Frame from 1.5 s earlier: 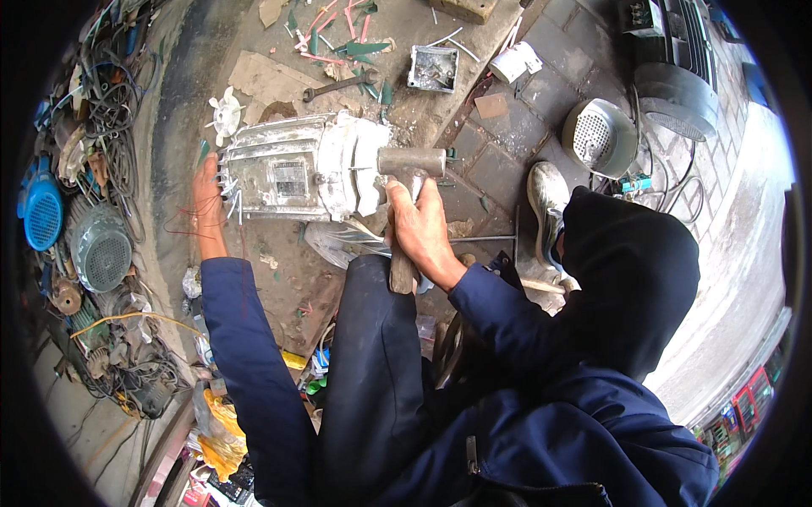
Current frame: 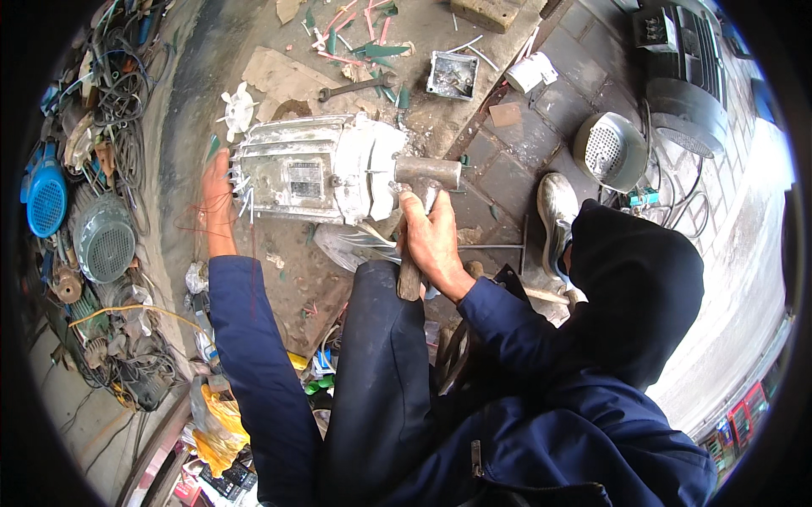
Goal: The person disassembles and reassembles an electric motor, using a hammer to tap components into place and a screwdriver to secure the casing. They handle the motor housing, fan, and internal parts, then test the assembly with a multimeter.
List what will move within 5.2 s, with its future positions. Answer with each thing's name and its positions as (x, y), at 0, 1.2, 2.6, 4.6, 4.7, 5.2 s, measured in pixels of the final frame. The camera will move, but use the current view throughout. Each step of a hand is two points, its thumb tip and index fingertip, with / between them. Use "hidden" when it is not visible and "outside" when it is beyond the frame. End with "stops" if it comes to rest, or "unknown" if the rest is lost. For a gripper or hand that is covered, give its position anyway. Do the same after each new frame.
wooden-handled hammer: (422, 194) (435, 185) (496, 226) stops
left hand: (223, 147)/(236, 149) (225, 155)/(237, 154) (229, 204)/(225, 194) (284, 193)/(306, 178) (282, 206)/(298, 188) (272, 216)/(291, 206)
right hand: (409, 192)/(412, 198) (424, 196)/(427, 198) (519, 197)/(519, 205) (423, 90)/(438, 89) (516, 59)/(518, 63) (599, 194)/(602, 185)

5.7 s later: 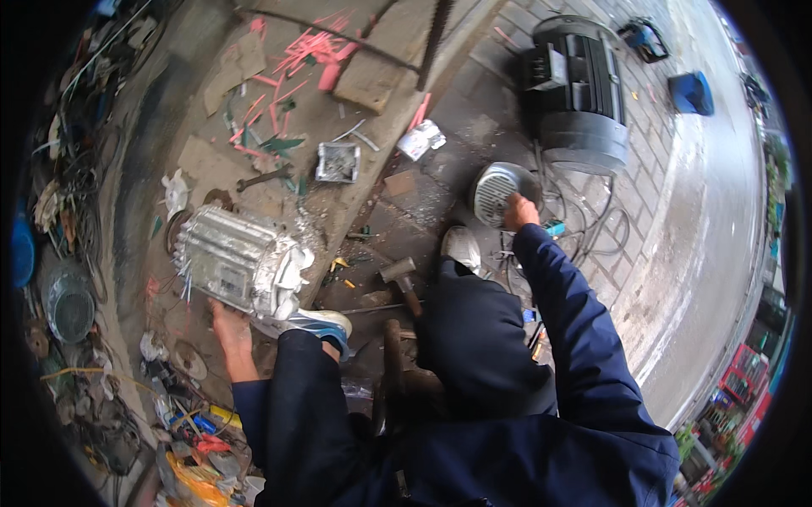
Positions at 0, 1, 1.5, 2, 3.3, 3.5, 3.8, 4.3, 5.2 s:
gray perforated motor fan cover: (505, 194) (505, 194) (506, 193) (503, 192) (350, 287) (348, 284) (361, 289) (349, 296) (349, 291)
left hand: (208, 294)/(223, 283) (222, 292)/(236, 280) (220, 292)/(236, 280) (217, 288)/(234, 278) (251, 329)/(272, 290) (264, 305)/(291, 277) (291, 299)/(319, 282) (290, 317)/(310, 294) (296, 319)/(302, 309)
right hand: (508, 209)/(508, 202) (407, 87)/(410, 91) (488, 222)/(501, 207) (495, 230)/(495, 222) (364, 191)/(348, 194) (361, 210)/(346, 213) (362, 231)/(354, 234) (347, 272)/(367, 242) (361, 244)/(348, 254)

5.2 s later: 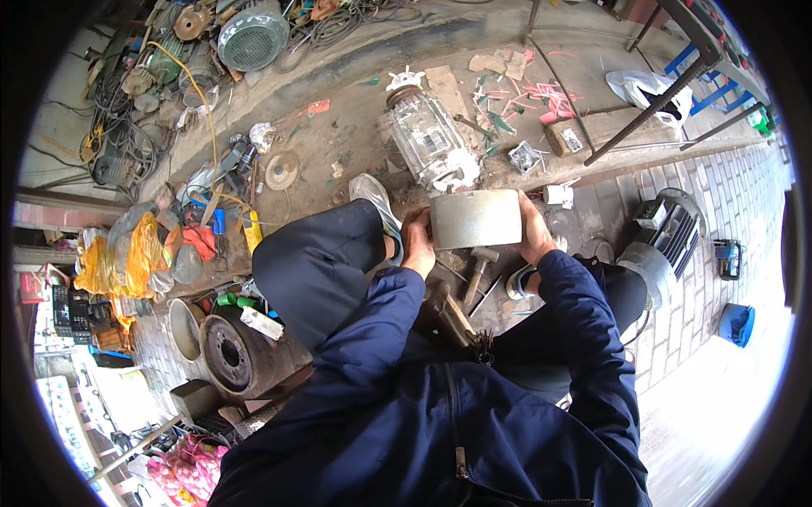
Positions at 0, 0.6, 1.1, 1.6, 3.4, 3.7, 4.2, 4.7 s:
gray perforated motor fan cover: (476, 218) (491, 226) (480, 221) (474, 197) (460, 198) (457, 194) (450, 187) (458, 178)
left hand: (422, 206)/(430, 206) (438, 208)/(450, 213) (430, 221)/(444, 222) (426, 201)/(430, 200) (409, 188)/(427, 188) (408, 185)/(424, 185) (402, 182)/(417, 186) (430, 145)/(422, 146)
right hand: (521, 191)/(498, 198) (533, 190)/(525, 201) (506, 189)/(500, 195) (492, 185)/(489, 163) (483, 168)/(482, 169) (500, 176)/(498, 182) (504, 195)/(501, 197) (518, 157)/(518, 159)

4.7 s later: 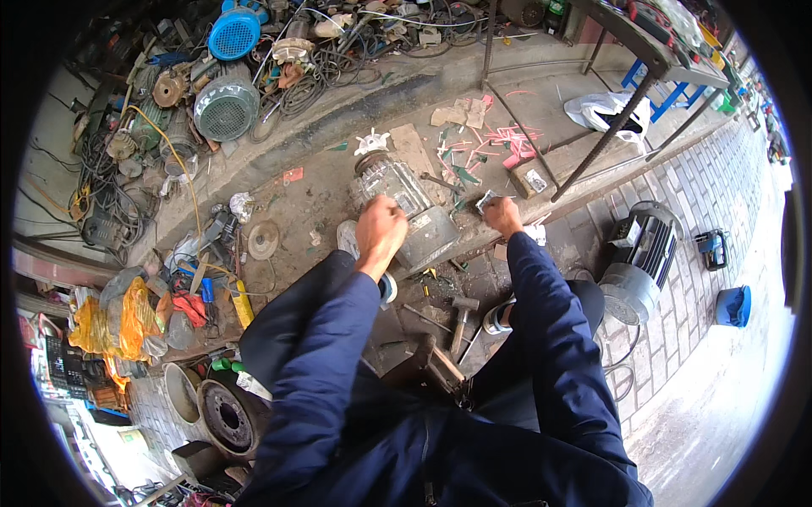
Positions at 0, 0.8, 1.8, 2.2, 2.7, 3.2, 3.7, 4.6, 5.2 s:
square metal terminal box: (487, 203) (487, 203) (487, 203) (487, 203) (487, 203) (487, 203) (487, 203) (498, 174) (485, 158)
low wooden stool: (431, 365) (431, 365) (431, 365) (431, 365) (426, 392) (418, 362) (419, 343) stops
left hand: (398, 210)/(390, 212) (438, 266)/(446, 259) (433, 266)/(442, 258) (309, 269)/(310, 270) (380, 402)/(383, 404) (343, 375)/(345, 375) (328, 314)/(332, 313) (305, 194)/(308, 186) (312, 198)/(315, 190)
right hand: (486, 205)/(486, 208) (476, 153)/(472, 153) (452, 149)/(452, 141) (589, 286)/(589, 284) (553, 427)/(551, 432) (555, 397)/(554, 404) (546, 183)/(545, 174) (500, 188)/(513, 162) (488, 175)/(480, 149)

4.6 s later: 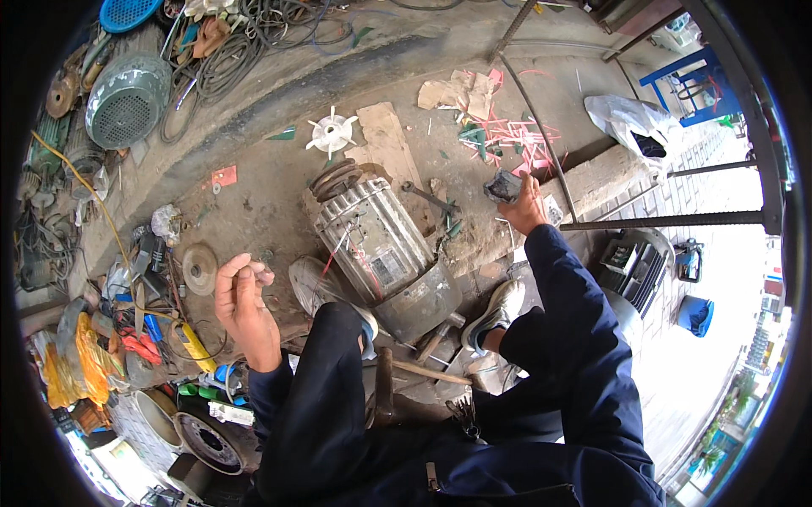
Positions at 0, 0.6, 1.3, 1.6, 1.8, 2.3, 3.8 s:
square metal terminal box: (504, 188) (491, 167) (505, 168) (499, 209) (496, 222) (502, 218) (495, 218)
left hand: (243, 270)/(244, 254) (254, 274)/(257, 260) (259, 276)/(263, 262) (262, 274)/(266, 261) stops
right hand: (502, 204)/(522, 171) (489, 187)/(483, 150) (497, 185)/(507, 149) (490, 221)/(521, 199) (486, 236)/(519, 218) (491, 235)/(525, 218) (481, 185)/(484, 184)

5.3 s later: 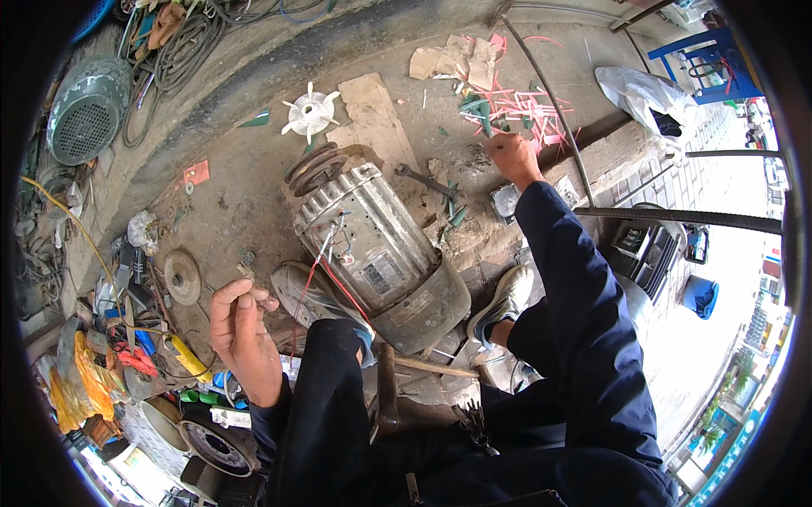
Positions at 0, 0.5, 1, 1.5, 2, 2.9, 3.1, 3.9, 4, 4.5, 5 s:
small screws: (480, 158) (480, 158) (475, 146) (474, 152) (461, 152) (466, 153) (472, 152) (476, 317) (478, 313) (489, 316) (491, 307)
left hand: (242, 298)/(243, 281) (243, 297)/(245, 281) (244, 298)/(246, 281) (245, 298)/(248, 281) (246, 298)/(251, 283) (248, 298)/(250, 282) (249, 302)/(251, 287) (465, 319)/(467, 315) (463, 315)/(465, 316) (466, 311)/(467, 319) (471, 306)/(470, 311)
right hand: (489, 146)/(490, 148) (477, 148)/(486, 151) (478, 145)/(484, 141) (474, 162)/(475, 162) (461, 161)/(463, 157) (470, 166)/(469, 162) (470, 169)/(475, 164) (469, 338)/(485, 324) (471, 332)/(486, 318) (487, 327)/(488, 322) (490, 309)/(486, 304)

